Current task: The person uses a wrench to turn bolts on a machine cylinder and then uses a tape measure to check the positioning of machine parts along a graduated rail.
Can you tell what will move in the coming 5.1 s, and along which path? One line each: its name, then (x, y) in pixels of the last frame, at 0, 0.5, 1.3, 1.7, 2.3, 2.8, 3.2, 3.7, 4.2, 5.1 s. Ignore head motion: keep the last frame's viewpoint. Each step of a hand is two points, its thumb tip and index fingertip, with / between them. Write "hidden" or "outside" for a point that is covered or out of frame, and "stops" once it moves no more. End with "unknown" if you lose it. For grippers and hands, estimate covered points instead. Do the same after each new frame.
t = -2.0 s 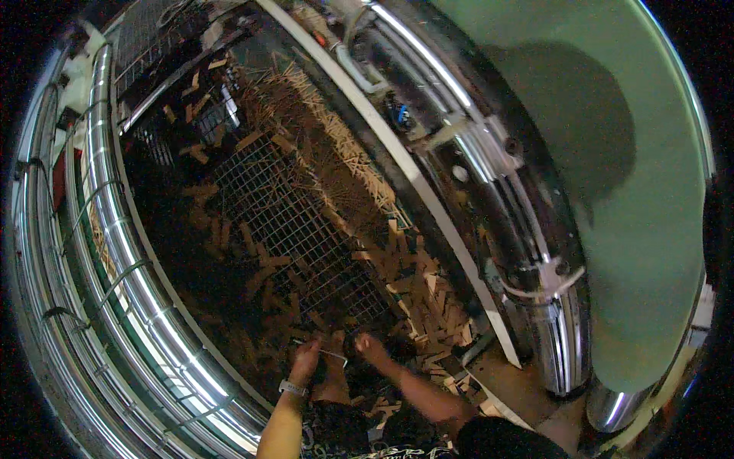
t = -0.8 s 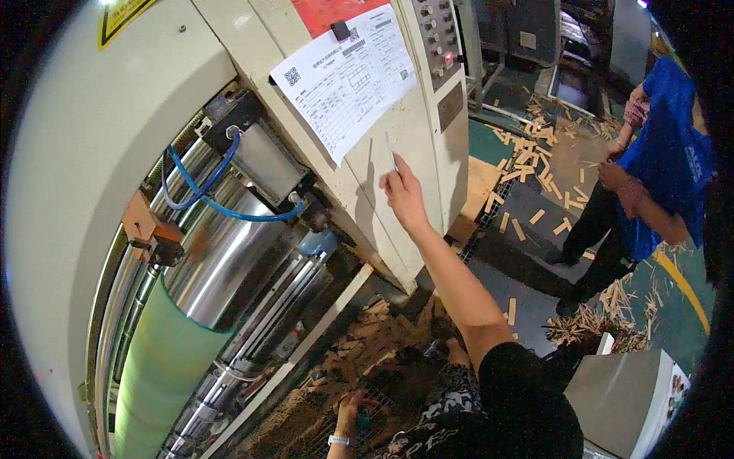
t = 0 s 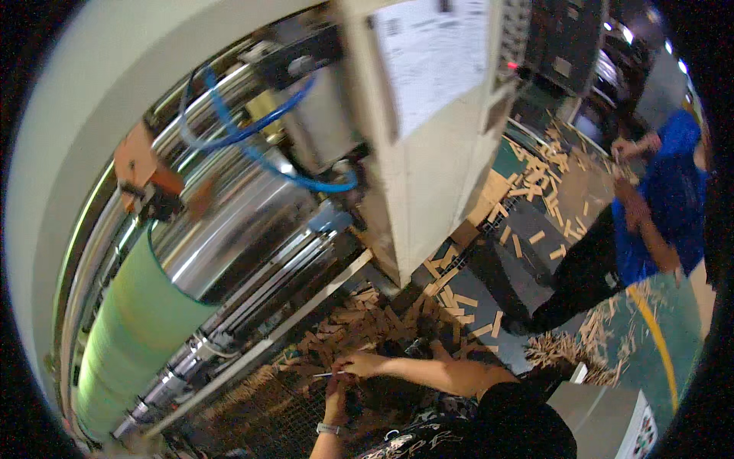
green tape measure: hidden hidden outside outside outside outside outside outside outside (138, 436)
thin steel hex key: (330, 373) (302, 401) outside (183, 444) (182, 390) (185, 355) (190, 359) hidden hidden hidden
left hand: (345, 379)/(349, 376) (310, 421)/(307, 412) outside outside outside outside outside outside outside (137, 435)/(138, 434)
right hand: (340, 366)/(332, 366) (297, 412)/(304, 410) outside (183, 448)/(185, 444) (193, 385)/(191, 380) (190, 361)/(191, 356) (192, 363)/(193, 357) (183, 381)/(183, 378) (219, 417)/(220, 413) outside

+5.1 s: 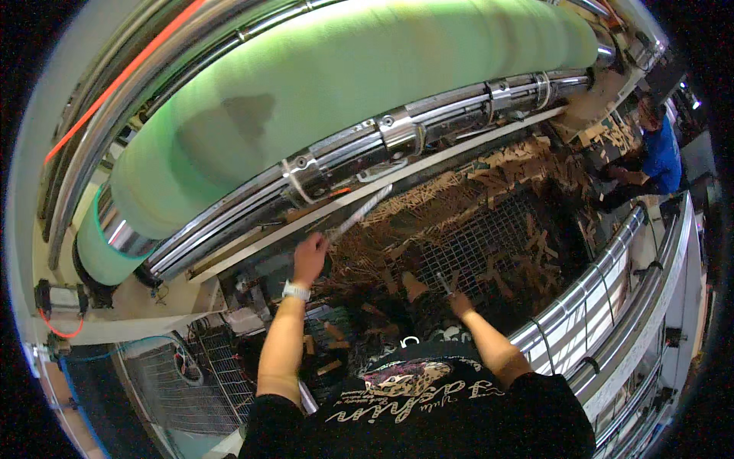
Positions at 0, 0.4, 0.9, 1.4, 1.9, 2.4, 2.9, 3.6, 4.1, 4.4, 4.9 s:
green tape measure: (325, 244) (368, 184) (363, 175) (360, 177) (296, 203) (290, 197) stops
large L-shaped steel wrench: (447, 288) (425, 307) (428, 307) (427, 308) (402, 272) (331, 186) (306, 193) (363, 153) (357, 178) (324, 189) (321, 190)
thin steel hex key: hidden hidden hidden hidden hidden (336, 210) (304, 215) (377, 158) (366, 203) (332, 209) (326, 211)
left hand: (326, 240)/(323, 241) (371, 175)/(366, 179) (369, 159)/(363, 160) (367, 160)/(360, 162) (295, 204)/(291, 202) (287, 196)/(285, 194) stops
right hand: (449, 295)/(451, 294) (429, 315)/(432, 313) (432, 315)/(435, 314) (431, 317)/(436, 318) (410, 284)/(411, 284) (332, 193)/(331, 196) (301, 193)/(302, 196) (369, 162)/(372, 154) (355, 185)/(355, 184) (323, 188)/(321, 190) (319, 189)/(319, 191)

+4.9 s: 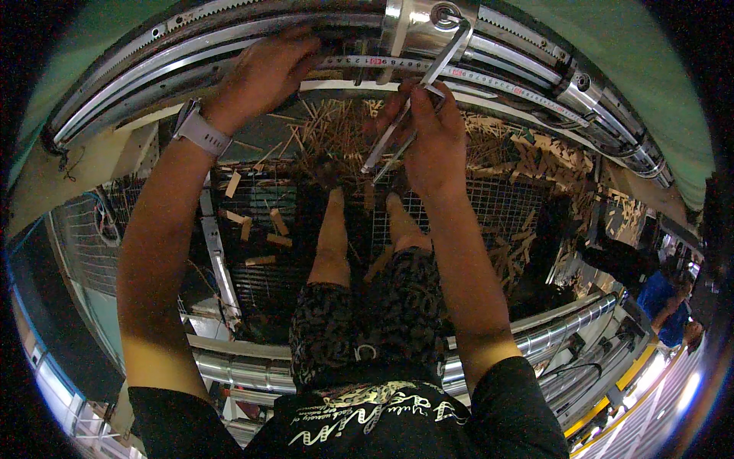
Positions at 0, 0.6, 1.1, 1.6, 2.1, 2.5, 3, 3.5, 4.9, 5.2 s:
green tape measure: (322, 62) (319, 61) (320, 60) (319, 61) (319, 60) (321, 61) (319, 61) (318, 61) (300, 120) (322, 115)
large L-shaped steel wrench: (417, 94) (417, 94) (447, 98) (475, 92) (478, 92) (480, 92) (482, 92) (484, 92) (437, 110) (414, 193)
thin steel hex key: (404, 145) (396, 143) (437, 139) (470, 143) (475, 142) (478, 142) (481, 141) (483, 141) (452, 148) (425, 224)
left hand: (312, 58)/(315, 45) (303, 60)/(312, 40) (302, 57)/(308, 40) (315, 54)/(295, 67) (311, 56)/(300, 61) (314, 54)/(302, 60) (314, 56)/(297, 60) (314, 55)/(304, 57) (316, 91)/(322, 83) (346, 88)/(349, 78)
right hand: (416, 92)/(407, 90) (421, 88)/(407, 87) (452, 96)/(433, 94) (482, 92)/(459, 96) stops

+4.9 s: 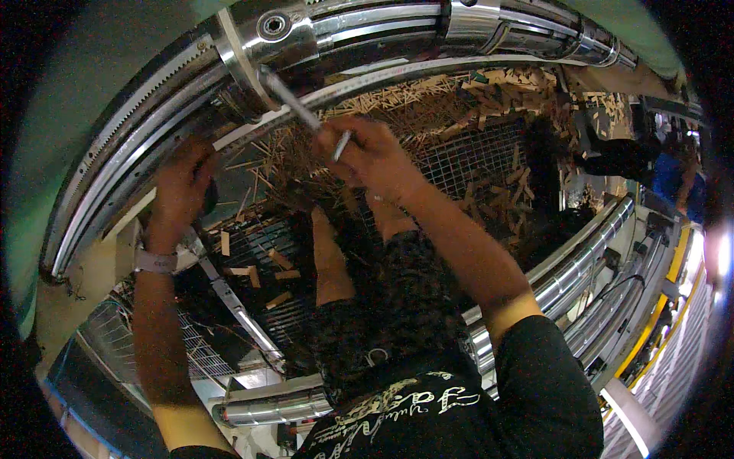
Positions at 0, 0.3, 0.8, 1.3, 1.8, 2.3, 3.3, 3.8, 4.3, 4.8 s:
green tape measure: (209, 189) (222, 177) (239, 158) (229, 160) (228, 165) (242, 117) (236, 117) (235, 115) (233, 116) (228, 120)
large L-shaped steel wrench: (310, 118) (342, 201) (348, 228) (365, 209) (374, 205) (405, 221) (376, 226) (389, 220) (398, 238) (412, 241)
thin steel hex key: (343, 146) (366, 224) (367, 246) (385, 227) (391, 223) (417, 232) (389, 236) (398, 230) (409, 250) (423, 256)
left hand: (208, 158)/(210, 149) (230, 142)/(229, 132) (242, 129)/(240, 122) (226, 134)/(226, 128) (227, 131)/(222, 124) (234, 116)/(228, 119) (226, 118)/(215, 117) (225, 121)/(217, 123) (233, 116)/(221, 111) (223, 109)/(216, 99)
right hand: (324, 137)/(324, 152) (356, 215)/(353, 229) (364, 230)/(357, 238) (376, 223)/(376, 233) (388, 217)/(383, 223) (408, 224)/(404, 226) (379, 231)/(373, 223) (392, 225)/(385, 225) (407, 252)/(405, 249) (417, 259)/(415, 255)

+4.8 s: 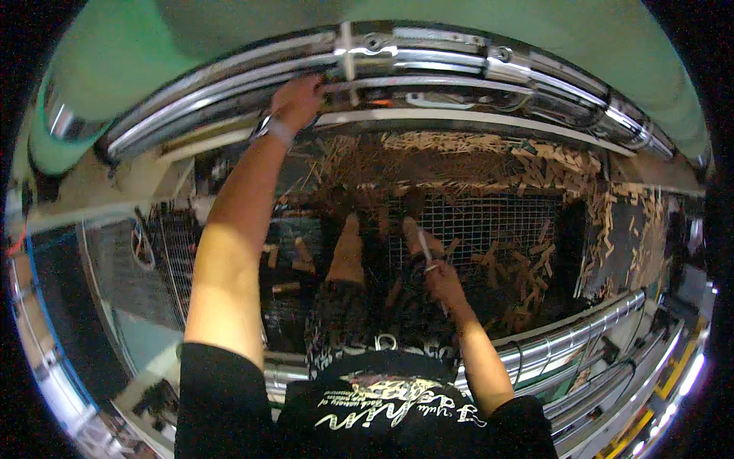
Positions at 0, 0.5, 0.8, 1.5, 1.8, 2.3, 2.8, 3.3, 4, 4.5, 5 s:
green tape measure: (321, 98) (326, 105) (316, 109) (309, 112) stops
large L-shaped steel wrench: (428, 256) (420, 254) (395, 245) (393, 237) (394, 226) (408, 125) (403, 98) (391, 81) (390, 83) (402, 84) (402, 85)
thin steel hex key: (434, 272) (427, 270) (403, 257) (401, 250) (403, 240) (417, 168) (408, 147) (395, 130) (394, 125) (412, 119) (412, 118)
right hand: (427, 272)/(427, 270) (424, 265)/(423, 267) (399, 253)/(400, 257) (395, 244)/(398, 248) (398, 235)/(395, 237) (410, 135)/(406, 146) (406, 105)/(399, 116) (392, 86)/(386, 97) (390, 82)/(383, 96) (401, 82)/(397, 94) (403, 84)/(398, 94)

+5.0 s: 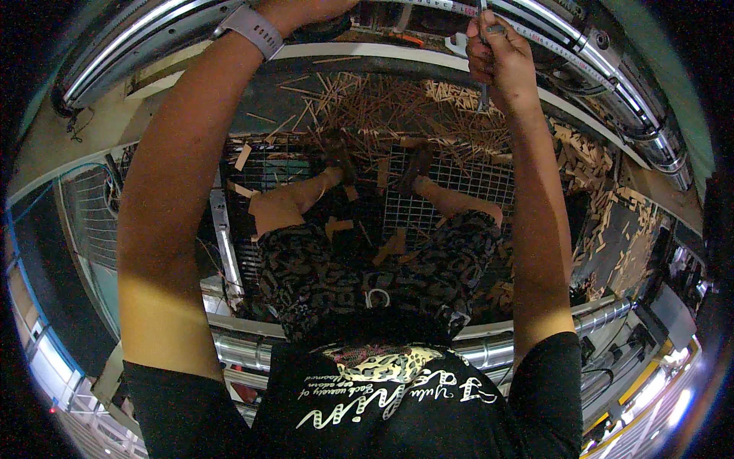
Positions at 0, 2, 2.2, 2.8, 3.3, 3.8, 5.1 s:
green tape measure: (327, 26) (336, 31) (348, 32) (350, 24) (354, 104) (532, 198) (567, 141)
large L-shaped steel wrench: (483, 23) (512, 42) (484, 153) (441, 218) (397, 220) (473, 223) (568, 191)
thin steel hex key: (486, 69) (497, 105) (468, 201) (431, 259) (401, 239) (469, 239) (565, 206)
left hand: outside outside (374, 1)/(364, 1) (362, 6)/(359, 1) (363, 96)/(350, 89) (549, 185)/(543, 183) (573, 136)/(566, 130)
right hand: (485, 22)/(473, 32) (511, 51)/(491, 62) (492, 152)/(472, 160) (442, 223)/(431, 231) (403, 219)/(394, 220) (470, 232)/(465, 225) (569, 197)/(564, 192)

